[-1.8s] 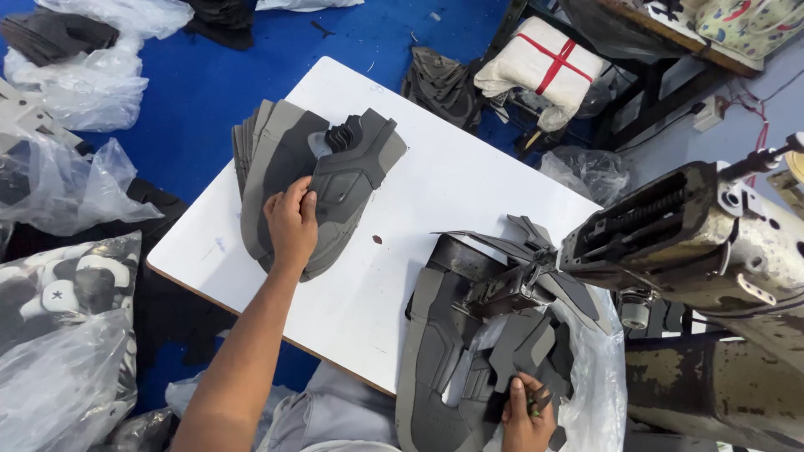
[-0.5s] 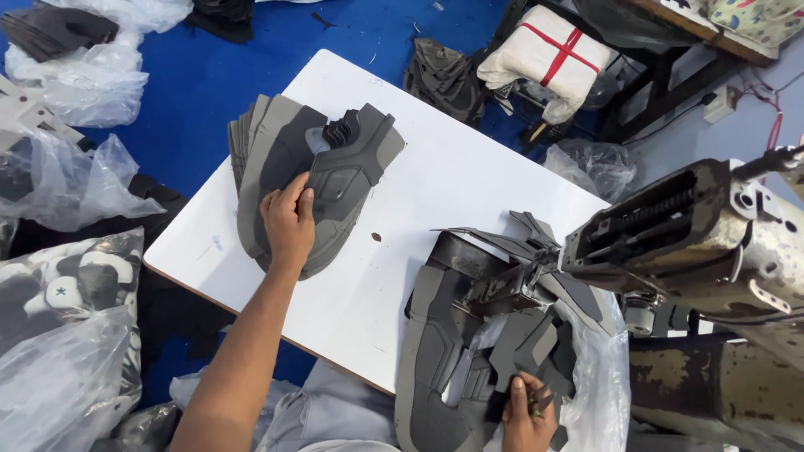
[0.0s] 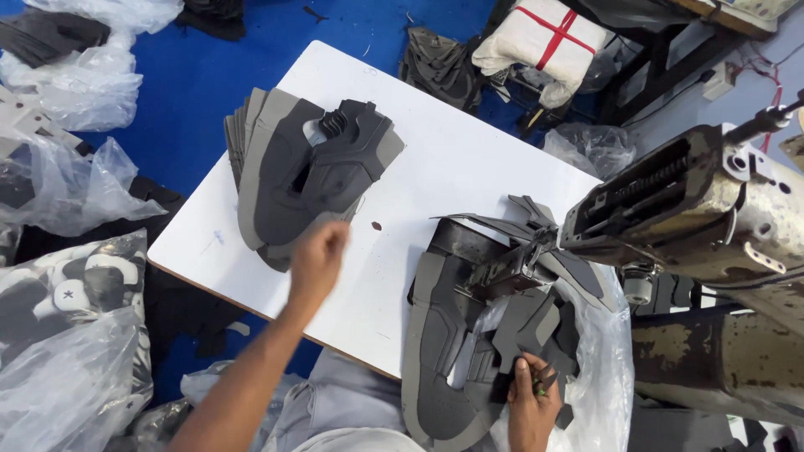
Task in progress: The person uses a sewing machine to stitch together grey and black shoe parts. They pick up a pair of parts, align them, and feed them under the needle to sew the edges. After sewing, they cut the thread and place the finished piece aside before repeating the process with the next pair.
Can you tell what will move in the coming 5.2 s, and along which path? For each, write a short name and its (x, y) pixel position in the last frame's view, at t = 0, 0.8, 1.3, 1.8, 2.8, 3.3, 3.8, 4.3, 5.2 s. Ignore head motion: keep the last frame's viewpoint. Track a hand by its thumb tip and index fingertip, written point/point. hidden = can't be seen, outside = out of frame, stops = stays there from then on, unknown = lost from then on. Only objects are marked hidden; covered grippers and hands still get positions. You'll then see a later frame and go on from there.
green-handled scissors: (543, 383) (543, 380) (568, 449) (513, 406) (491, 410) (525, 406) (520, 394) (512, 390) (547, 396)
grey and black shoe upper: (462, 358) (458, 353) (487, 364) (493, 362) (479, 347) (469, 343) (475, 346) (478, 340) (474, 347)
black side panel piece: (525, 329) (527, 323) (569, 377) (480, 336) (460, 347) (457, 331) (469, 325) stops
left hand: (347, 234)/(347, 229) (443, 316)/(444, 307) (470, 338)/(475, 324) (454, 338)/(467, 336) (447, 358)/(447, 356) (451, 366)/(456, 348) (456, 354)/(460, 328) (456, 352)/(462, 340) (464, 361)/(464, 335)
right hand: (522, 362)/(521, 358) (521, 360)/(518, 357) (567, 425)/(571, 408) (482, 383)/(484, 366) (466, 392)/(467, 377) (501, 386)/(496, 372) (485, 386)/(492, 358) (477, 376)/(489, 369) (527, 386)/(525, 364)

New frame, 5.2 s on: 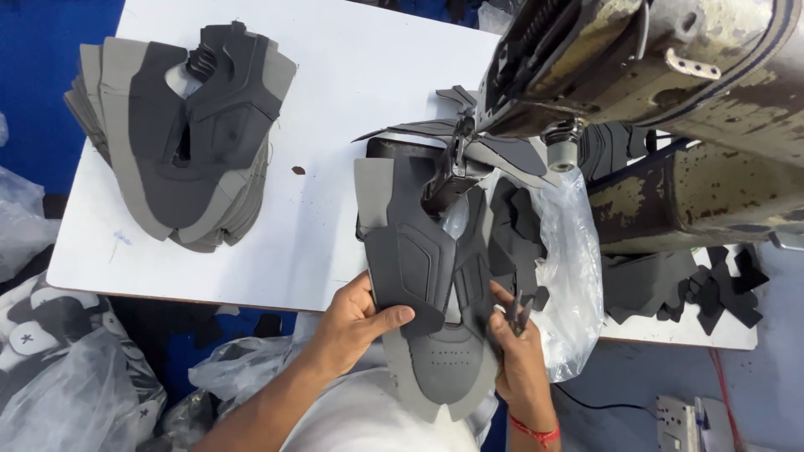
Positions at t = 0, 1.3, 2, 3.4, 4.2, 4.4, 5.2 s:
green-handled scissors: (518, 314) (533, 330) (525, 338) (475, 313) (529, 316) stops
grey and black shoe upper: (433, 289) (451, 281) (432, 269) (433, 278) (448, 272) stops
black side panel piece: (408, 274) (406, 265) (399, 261) (408, 273) (400, 257) stops
left hand: (411, 311)/(410, 283) (408, 304)/(407, 275) (404, 294)/(405, 268) (418, 313)/(419, 299) (419, 300)/(419, 287) (419, 298)/(419, 289) (421, 302)/(423, 295)
right hand: (493, 312)/(492, 287) (491, 320)/(516, 281) (521, 326)/(511, 311) (439, 316)/(444, 299) (490, 313)/(498, 308) (489, 314)/(496, 307) (493, 314)/(499, 301)

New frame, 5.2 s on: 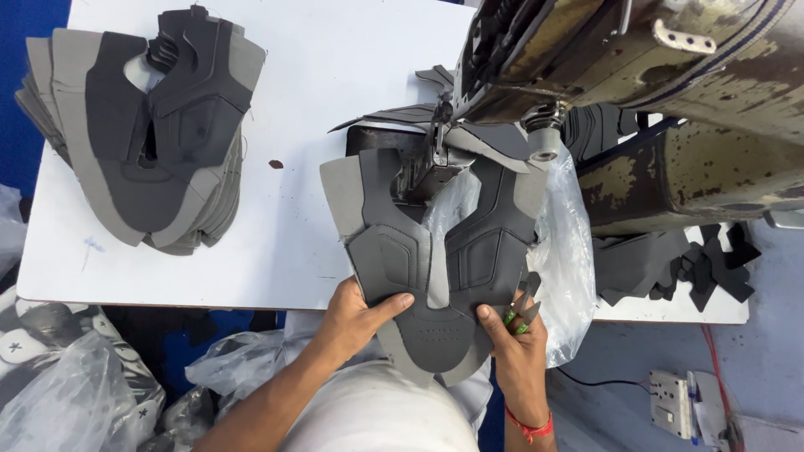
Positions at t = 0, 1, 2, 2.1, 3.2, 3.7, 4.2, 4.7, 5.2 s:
green-handled scissors: (520, 311) (515, 309) (468, 300) (466, 302) (510, 345) (507, 342) (512, 335) (513, 322) (509, 287)
grey and black shoe upper: (437, 270) (421, 269) (420, 276) (419, 277) (442, 288) (444, 285) (449, 274) (451, 258) (445, 232)
black side panel piece: (387, 260) (387, 263) (389, 268) (391, 269) (440, 292) (438, 287) (446, 278) (453, 258) (454, 218)
left hand: (408, 299)/(410, 292) (406, 298)/(405, 289) (408, 307)/(411, 292) (409, 310)/(413, 295) (434, 297)/(428, 273) (423, 284)/(416, 271) (420, 243)/(407, 256) (426, 218)/(418, 228) (429, 178)/(425, 182)
right hand: (483, 308)/(489, 293) (487, 300)/(493, 290) (435, 303)/(433, 287) (431, 308)/(432, 289) (465, 337)/(474, 317) (462, 334)/(470, 314) (468, 330)/(487, 301) (470, 319)/(494, 281) (463, 280)/(498, 239)

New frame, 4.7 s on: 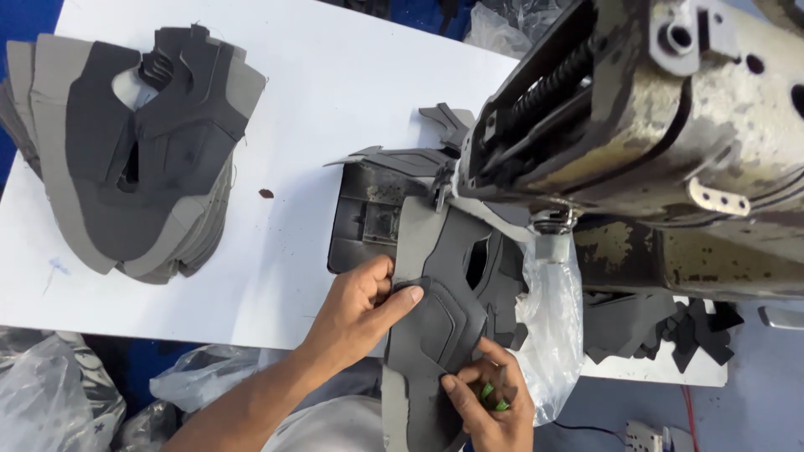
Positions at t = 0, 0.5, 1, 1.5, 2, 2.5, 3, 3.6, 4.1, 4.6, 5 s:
green-handled scissors: (495, 390) (494, 360) (509, 312) (516, 288) (517, 250) (477, 248) (503, 239) (503, 242) (456, 303) (490, 303) (479, 303)
grey and black shoe upper: (437, 324) (434, 300) (443, 275) (446, 268) (450, 251) (397, 238) (401, 237) (408, 230) (424, 222) (440, 231) (445, 230)
black side panel piece: (440, 324) (445, 277) (449, 234) (448, 219) (451, 202) (423, 206) (421, 193) (432, 186) (433, 168) (427, 172) (436, 154)
left hand: (415, 291)/(405, 299) (422, 250)/(417, 250) (427, 208)/(414, 215) (416, 258)/(406, 224) (421, 216)/(406, 215) (423, 186)/(446, 182) (418, 234)/(424, 179) (423, 223)/(451, 177) (430, 196)/(450, 154) (422, 200)/(433, 147) (436, 191)/(462, 143)
right hand: (451, 383)/(479, 343) (448, 347)/(488, 303) (461, 301)/(498, 253) (464, 281)/(498, 238) (468, 250)/(475, 258) (424, 242)/(450, 203) (463, 230)/(465, 210) (466, 226)/(475, 206) (442, 285)/(428, 282) (453, 283)/(465, 300) (437, 283)/(441, 304)

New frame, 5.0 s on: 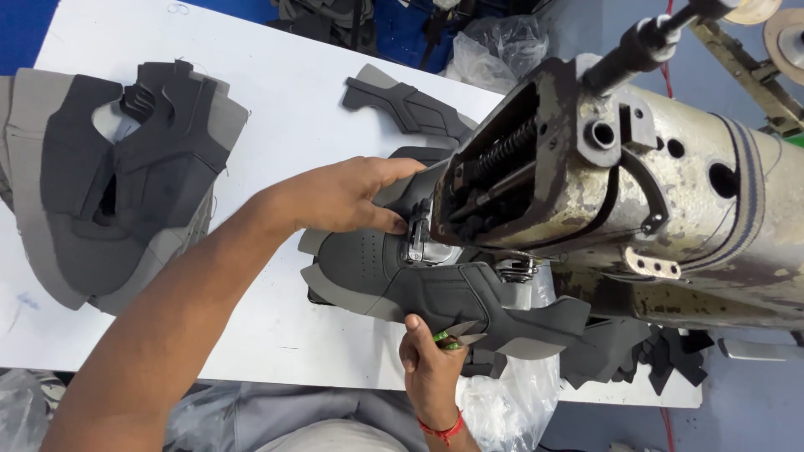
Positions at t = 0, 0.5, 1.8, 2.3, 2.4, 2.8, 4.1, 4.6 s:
green-handled scissors: (456, 336) (488, 342) (501, 307) (507, 309) (507, 308) (525, 348) (380, 402) (499, 317)
grey and black shoe upper: (421, 266) (406, 264) (411, 252) (411, 243) (415, 225) (404, 259) (404, 259) (357, 235)
black side panel piece: (402, 207) (400, 220) (383, 212) (392, 200) (399, 187) (380, 226) (380, 226) (355, 238)
grey and black shoe upper: (412, 126) (412, 126) (412, 126) (340, 90) (323, 46) (172, 14) (188, 131) hidden
left hand: (408, 233)/(434, 185) (408, 235)/(416, 209) (370, 234)/(379, 230) (365, 114)/(383, 118) (365, 24)/(385, 36) (206, 25)/outside (334, 181)/(317, 255) (399, 263)/(400, 272)
right hand: (414, 317)/(418, 338) (449, 322)/(457, 338) (465, 287)/(471, 316) (467, 290)/(473, 315) (467, 292)/(473, 315) (511, 320)/(527, 300) (342, 405)/(372, 355) (465, 301)/(477, 270)

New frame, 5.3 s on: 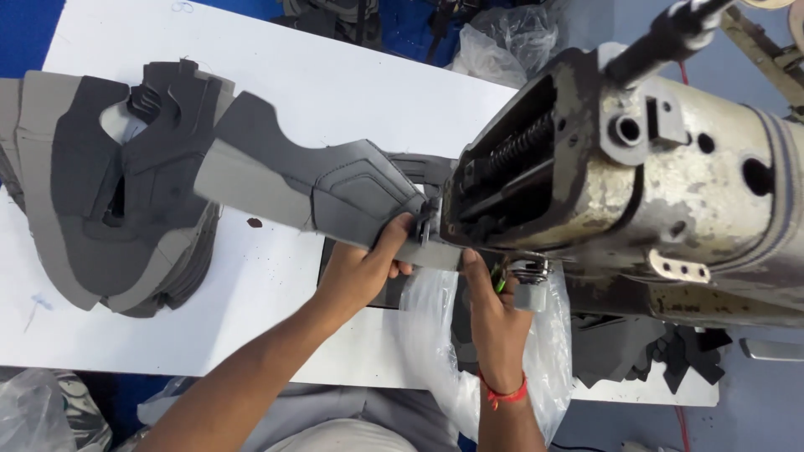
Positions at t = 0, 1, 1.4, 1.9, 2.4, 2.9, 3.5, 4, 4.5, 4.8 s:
green-handled scissors: (501, 279) (456, 294) (519, 328) (501, 445) (494, 396) (437, 414) (424, 419) (568, 429) (579, 416) (595, 414)
grey and black shoe upper: (352, 198) (372, 232) stops
black side panel piece: (362, 203) (381, 229) stops
black side panel piece: hidden (473, 272) (479, 322) (442, 361) (445, 341) (380, 370) hidden hidden hidden (568, 359)
grey and black shoe upper: (123, 188) (123, 188) (123, 188) (123, 188) (123, 188) (109, 212) (307, 363) (437, 384) (441, 380) (431, 378)
left hand: (406, 221)/(415, 238) (241, 333)/(241, 323) (211, 330)/(224, 315) (424, 379)/(418, 383) (182, 249)/(180, 246) (90, 223)/outside (227, 431)/(236, 400) (380, 414)/(384, 366) (377, 396)/(389, 367) (374, 387)/(384, 357)
right hand: (474, 256)/(472, 258) (443, 300)/(463, 261) (495, 308)/(506, 301) (468, 420)/(472, 395) (458, 390)/(459, 377) (405, 410)/(406, 395) (417, 446)/(396, 406) (539, 397)/(546, 413) (542, 388)/(550, 404) (576, 379)/(574, 377)

